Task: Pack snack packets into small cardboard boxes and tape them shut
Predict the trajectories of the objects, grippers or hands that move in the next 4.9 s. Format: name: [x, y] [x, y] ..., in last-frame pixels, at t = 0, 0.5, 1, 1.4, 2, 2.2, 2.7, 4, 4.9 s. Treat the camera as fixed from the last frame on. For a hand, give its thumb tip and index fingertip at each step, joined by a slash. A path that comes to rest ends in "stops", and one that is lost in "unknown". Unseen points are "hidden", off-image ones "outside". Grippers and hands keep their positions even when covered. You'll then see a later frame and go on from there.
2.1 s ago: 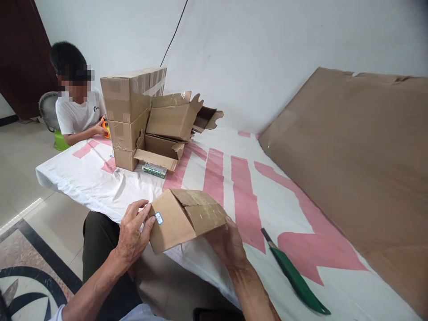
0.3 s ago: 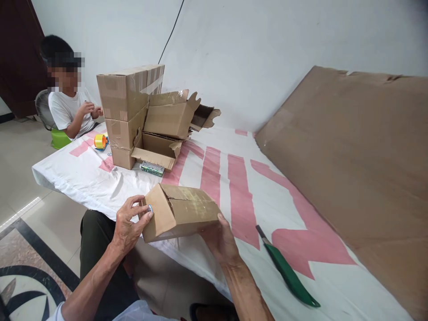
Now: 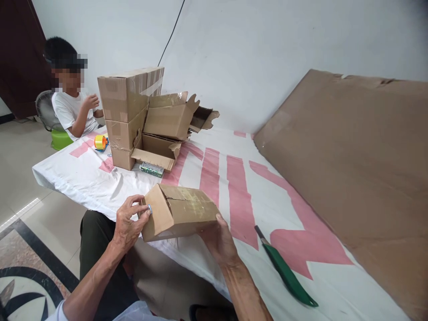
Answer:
small taped cardboard box: [179, 213] [180, 211] [179, 210] [171, 204] [158, 199] [156, 197] stops
small blue and white sticker: [149, 210] [151, 207] [165, 206] [176, 205] [189, 203] [189, 203] [183, 200] stops
left hand: [147, 209]/[151, 209] [149, 207]/[153, 206] [153, 223]/[149, 196] [147, 203]/[146, 181] [125, 182]/[129, 173] [124, 181]/[128, 174] [123, 181]/[129, 176] [124, 183]/[130, 178] [124, 183]/[130, 179]
right hand: [215, 211]/[203, 202] [217, 211]/[204, 202] [206, 223]/[200, 208] [197, 229]/[206, 205] [186, 218]/[193, 193] [182, 215]/[185, 194] [180, 203]/[184, 204] stops

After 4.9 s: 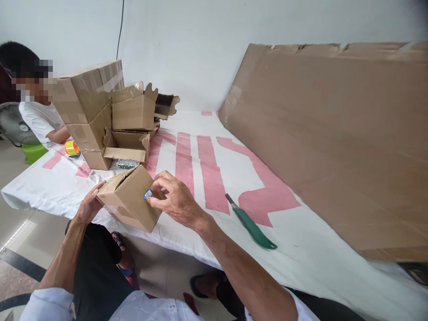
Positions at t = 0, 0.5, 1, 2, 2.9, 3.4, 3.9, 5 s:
small taped cardboard box: [130, 197] [131, 198] [129, 198] [140, 205] [162, 226] stops
small blue and white sticker: [148, 194] [148, 196] [150, 197] [186, 198] [163, 199] [159, 199] [160, 199] [162, 205]
left hand: [98, 189]/[106, 183] [98, 190]/[106, 183] [98, 189]/[106, 182] [108, 191]/[110, 181] [166, 203]/[159, 205] [164, 204]/[161, 206] [163, 202]/[160, 205] [165, 204]/[159, 209]
right hand: [150, 196]/[153, 195] [149, 203]/[151, 197] [152, 198]/[147, 204] [192, 199]/[187, 201] [166, 194]/[165, 201] [162, 193]/[163, 203] [159, 203]/[160, 205] [161, 200]/[162, 208]

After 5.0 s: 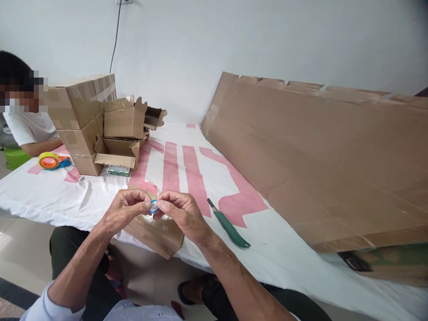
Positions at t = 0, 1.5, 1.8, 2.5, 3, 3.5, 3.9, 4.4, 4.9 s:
small blue and white sticker: [154, 206] [150, 213] [153, 207] [151, 202] [149, 201] [147, 201] [147, 199] [139, 200] [132, 196]
left hand: [157, 204]/[151, 210] [156, 210]/[148, 215] [150, 200]/[145, 200] [149, 205]/[153, 207] [151, 206]/[151, 203] [145, 206]/[152, 207] [144, 202]/[148, 206] [127, 191]/[127, 198] [60, 155]/[62, 161]
right hand: [153, 201]/[153, 209] [147, 210]/[151, 217] [153, 203]/[154, 211] [152, 199]/[152, 209] [148, 200]/[151, 208] [149, 198]/[151, 209] [147, 199]/[149, 210] [140, 199]/[145, 210] [130, 193]/[138, 206]

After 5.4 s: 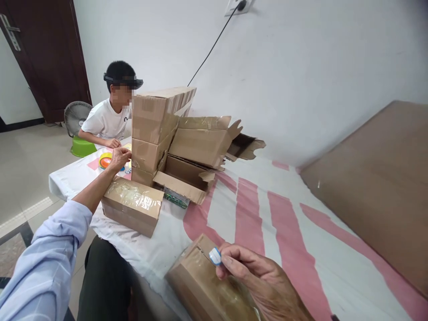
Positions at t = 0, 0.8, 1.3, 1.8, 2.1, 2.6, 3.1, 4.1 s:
small blue and white sticker: [215, 256] [221, 252] [208, 250] hidden hidden hidden hidden hidden
right hand: [220, 253]/[220, 272] [226, 251]/[224, 268] [212, 251]/[214, 262] [229, 245]/[224, 249] [234, 251]/[231, 259] [258, 251]/[256, 256] [270, 255]/[268, 260] [260, 271]/[260, 279]

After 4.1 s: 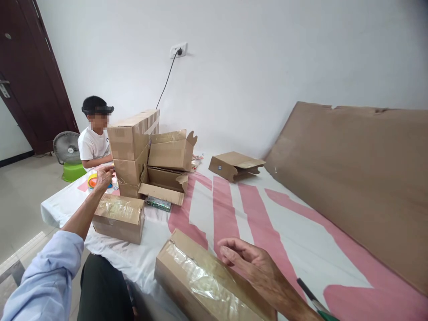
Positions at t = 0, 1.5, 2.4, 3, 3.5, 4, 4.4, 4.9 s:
small blue and white sticker: hidden [156, 203] [159, 219] [157, 215] hidden hidden hidden hidden
left hand: [116, 169]/[116, 168] [156, 211]/[156, 207] [160, 221]/[157, 225] [154, 214]/[151, 219] unknown
right hand: [217, 247]/[223, 256] [156, 209]/[158, 213] [168, 221]/[157, 221] [168, 217]/[158, 216] [175, 232]/[171, 238] [175, 227]/[169, 233] [174, 225]/[168, 232] [185, 217]/[179, 220]

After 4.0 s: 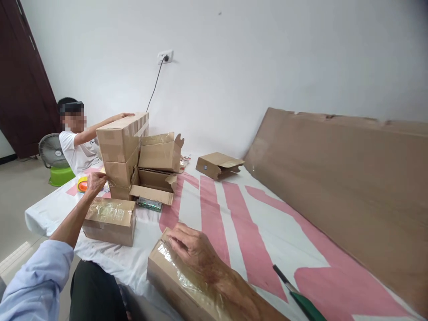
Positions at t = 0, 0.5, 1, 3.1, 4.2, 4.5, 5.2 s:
open cardboard box with notched flaps: [218, 166] [218, 166] [218, 166] hidden [169, 114] stops
red and clear snack packet: [185, 161] [185, 161] [185, 161] [185, 161] [185, 161] [186, 155] [191, 131]
left hand: [107, 178]/[108, 178] [108, 179]/[108, 177] [105, 179]/[103, 176] [167, 199]/[165, 200] [167, 205]/[169, 205] [167, 203]/[171, 204] [167, 208]/[169, 208]
right hand: [172, 235]/[165, 241] [170, 233]/[164, 240] [180, 224]/[175, 227] unknown

